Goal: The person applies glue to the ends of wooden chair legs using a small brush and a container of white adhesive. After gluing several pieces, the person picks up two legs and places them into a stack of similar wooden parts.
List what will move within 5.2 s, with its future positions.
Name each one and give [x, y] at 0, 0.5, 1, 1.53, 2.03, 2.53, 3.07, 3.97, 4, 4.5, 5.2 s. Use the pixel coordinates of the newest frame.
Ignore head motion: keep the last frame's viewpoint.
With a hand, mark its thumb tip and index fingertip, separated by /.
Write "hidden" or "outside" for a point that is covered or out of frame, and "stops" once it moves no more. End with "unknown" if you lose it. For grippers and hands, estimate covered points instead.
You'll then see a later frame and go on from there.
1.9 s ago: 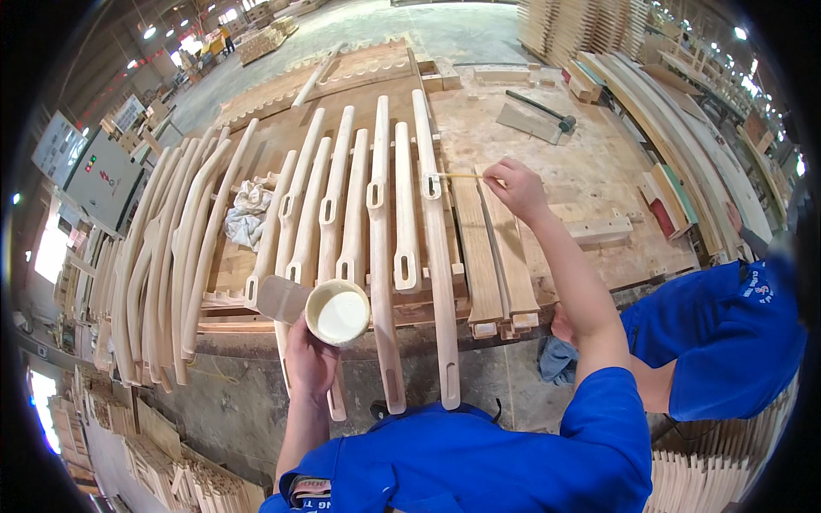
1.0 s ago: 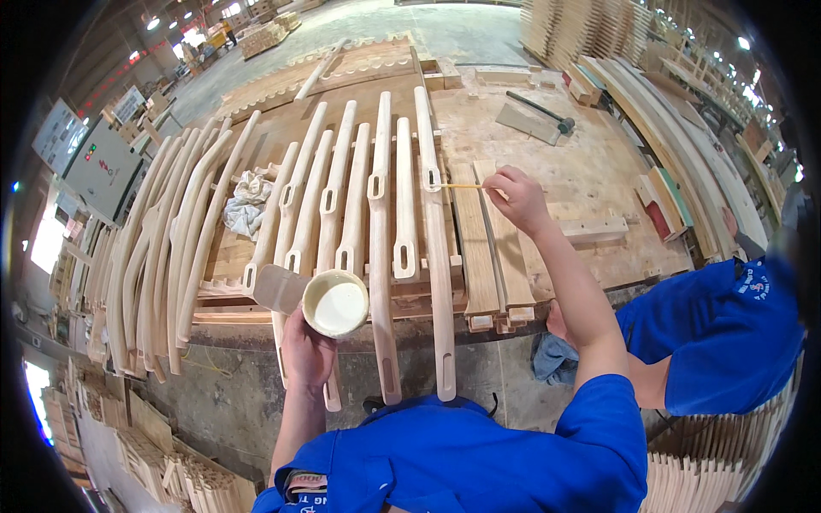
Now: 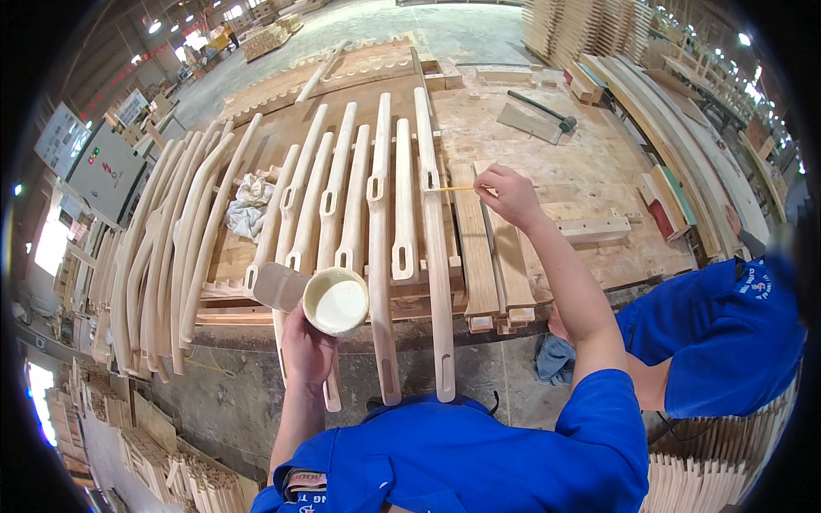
round glue container with flap: [335, 301] [331, 302] [343, 264] [346, 248] [340, 220] [294, 268] [297, 272] [300, 271] [299, 273] [292, 280] [289, 281]
thin yellow glue brush: [459, 189] [459, 170] [381, 226] [389, 202] [393, 177] [401, 175] [406, 171] [404, 178] [406, 183] [411, 184] [409, 171]
left hand: [299, 303]/[318, 284] [296, 304]/[315, 286] [302, 265]/[324, 255] [308, 255]/[328, 242] [305, 231]/[324, 216] [267, 277]/[286, 259] [268, 282]/[288, 263] [270, 284]/[289, 264] [269, 283]/[288, 264] [264, 290]/[282, 271] [261, 291]/[280, 272]
right hand: [482, 186]/[482, 184] [481, 172]/[481, 170] [427, 202]/[425, 196] [413, 193]/[420, 189] [422, 177]/[427, 179] [428, 171]/[431, 173] [429, 167]/[433, 168] [429, 174]/[434, 175] [428, 175]/[433, 176] [438, 179]/[442, 177] [435, 169]/[440, 167]

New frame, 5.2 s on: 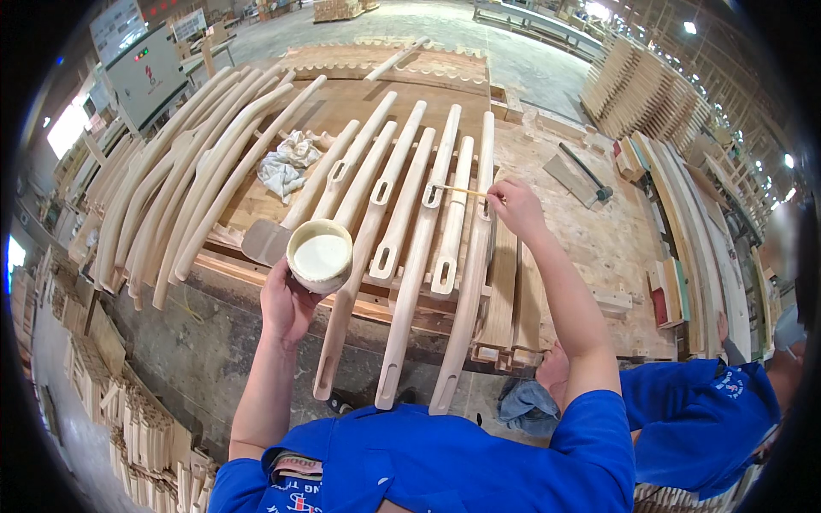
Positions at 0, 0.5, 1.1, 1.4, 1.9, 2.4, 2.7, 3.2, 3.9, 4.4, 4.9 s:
round glue container with flap: [319, 256] [319, 257] [320, 256] [346, 256] [381, 267] [414, 271] [422, 271] [426, 274] [342, 271] [299, 282] [304, 279]
thin yellow glue brush: [464, 190] [464, 191] [462, 207] [437, 226] [432, 263] [466, 280] [469, 280] [477, 279] [484, 273] [479, 270] [473, 273]
left hand: [288, 257]/[312, 244] [286, 258]/[311, 245] [286, 255]/[312, 243] [305, 248]/[324, 245] [344, 252]/[374, 249] [373, 250]/[404, 250] [382, 251]/[409, 252] [385, 256]/[414, 257] [306, 267]/[328, 256] [267, 286]/[288, 271] [271, 282]/[291, 268]
right hand: [490, 197]/[494, 197] [489, 201]/[494, 199] [488, 218]/[490, 217] [479, 233]/[482, 233] [470, 269]/[481, 269] [496, 288]/[498, 291] [500, 288]/[505, 285] [507, 293]/[511, 289] [511, 281]/[512, 283] [504, 273]/[510, 273] [500, 277]/[505, 276]

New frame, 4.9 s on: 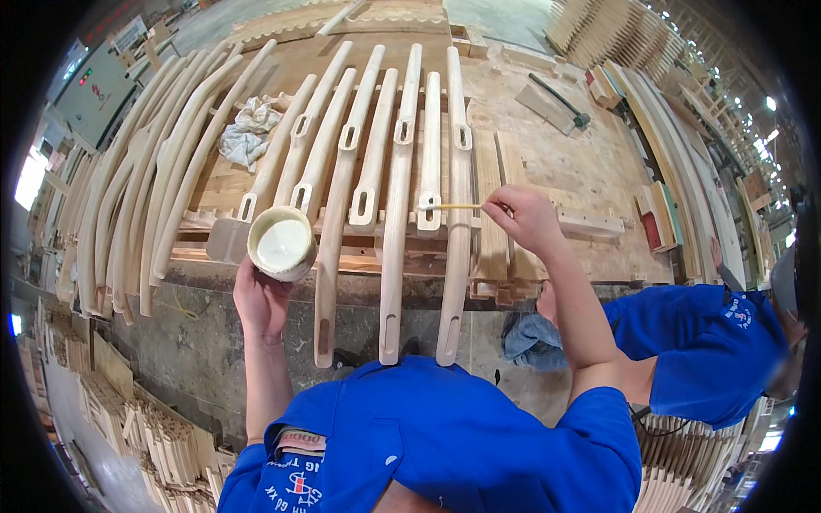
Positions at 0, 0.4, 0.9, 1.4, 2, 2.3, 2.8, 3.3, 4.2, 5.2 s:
round glue container with flap: [282, 244] [282, 245] [278, 250] [275, 253] [281, 252] [280, 252] [283, 249] [320, 238] [297, 259] [268, 224]
thin yellow glue brush: [459, 206] [466, 220] [468, 224] [476, 212] [459, 220] [463, 222] [469, 199] [427, 246] [319, 287] [409, 213]
left hand: [249, 255]/[267, 235] [248, 257]/[267, 239] [247, 263]/[262, 242] [246, 265]/[261, 244] [249, 264]/[265, 244] [248, 264]/[265, 243] [251, 259]/[267, 240] [281, 225]/[309, 222] [266, 233]/[290, 237] [236, 212]/[264, 207]
right hand: [489, 207]/[494, 206] [495, 223]/[502, 219] [495, 228]/[504, 226] [501, 217]/[511, 216] [490, 222]/[499, 221] [495, 222]/[502, 222] [499, 209]/[505, 208] [478, 257]/[485, 254] [334, 318]/[343, 319] [436, 236]/[441, 232]

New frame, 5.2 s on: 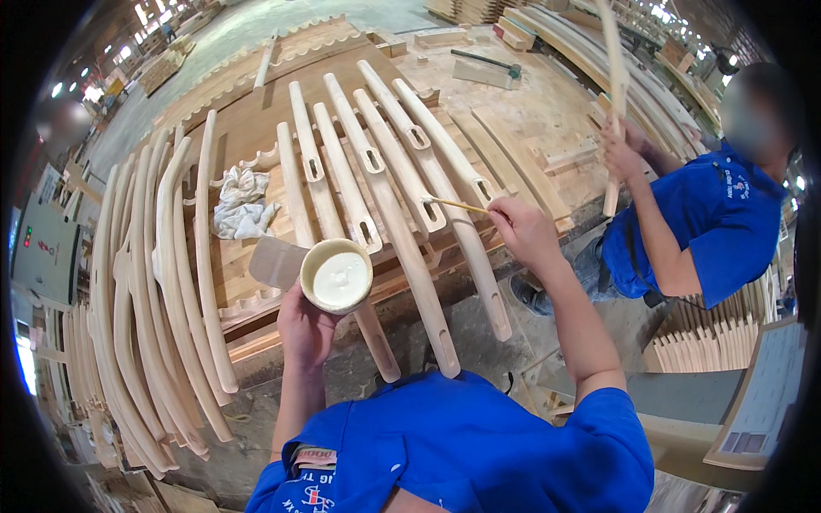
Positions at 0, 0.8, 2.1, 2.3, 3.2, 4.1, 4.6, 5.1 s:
round glue container with flap: [336, 276] [331, 283] [320, 282] [321, 282] [324, 283] [351, 242] [355, 188] [285, 209]
thin yellow glue brush: [462, 205] [471, 227] [463, 210] [457, 207] [531, 214] [410, 222] [402, 174] [388, 164]
left hand: [296, 281]/[323, 262] [289, 287]/[316, 269] [281, 286]/[306, 266] unknown
right hand: [496, 213]/[495, 208] [507, 233]/[508, 227] [498, 224]/[496, 219] [489, 223]/[489, 219] [555, 236]/[558, 230] [460, 234]/[459, 227] [433, 184]/[435, 199] [418, 187]/[411, 175]

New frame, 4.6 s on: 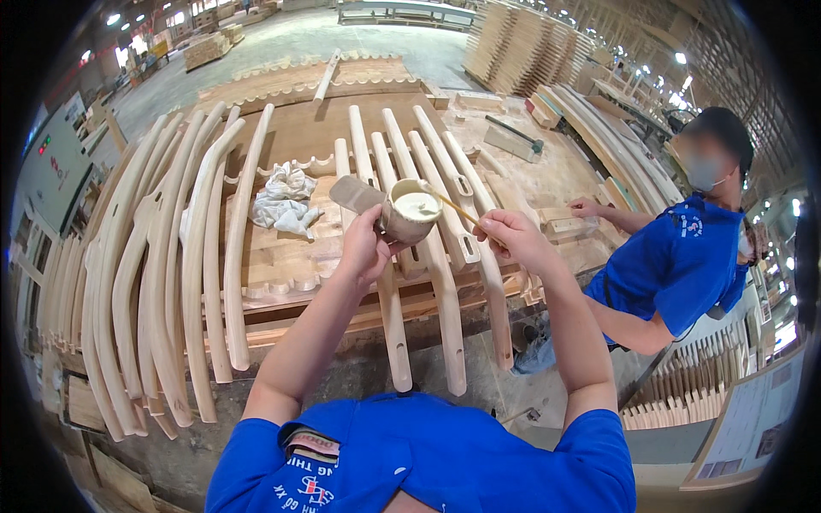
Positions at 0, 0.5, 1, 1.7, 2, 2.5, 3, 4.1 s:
round glue container with flap: [410, 212] [346, 212] [296, 229] [306, 232] [303, 229] [303, 228] [285, 251] [285, 262]
thin yellow glue brush: [458, 209] [439, 200] [437, 207] [439, 209] [441, 213] [450, 195] [442, 208] [443, 200]
left hand: [378, 206]/[397, 204] [313, 217]/[333, 205] [266, 238]/[286, 221] [271, 239]/[295, 221] [269, 237]/[292, 219] [269, 238]/[292, 220] [255, 263]/[272, 242] [258, 276]/[273, 253]
right hand: [482, 222]/[479, 235] [460, 225]/[454, 215] [452, 221]/[447, 216] [451, 225]/[446, 219] [455, 241]/[451, 234] [476, 212]/[471, 206] [468, 216]/[463, 210] [467, 213]/[466, 211]

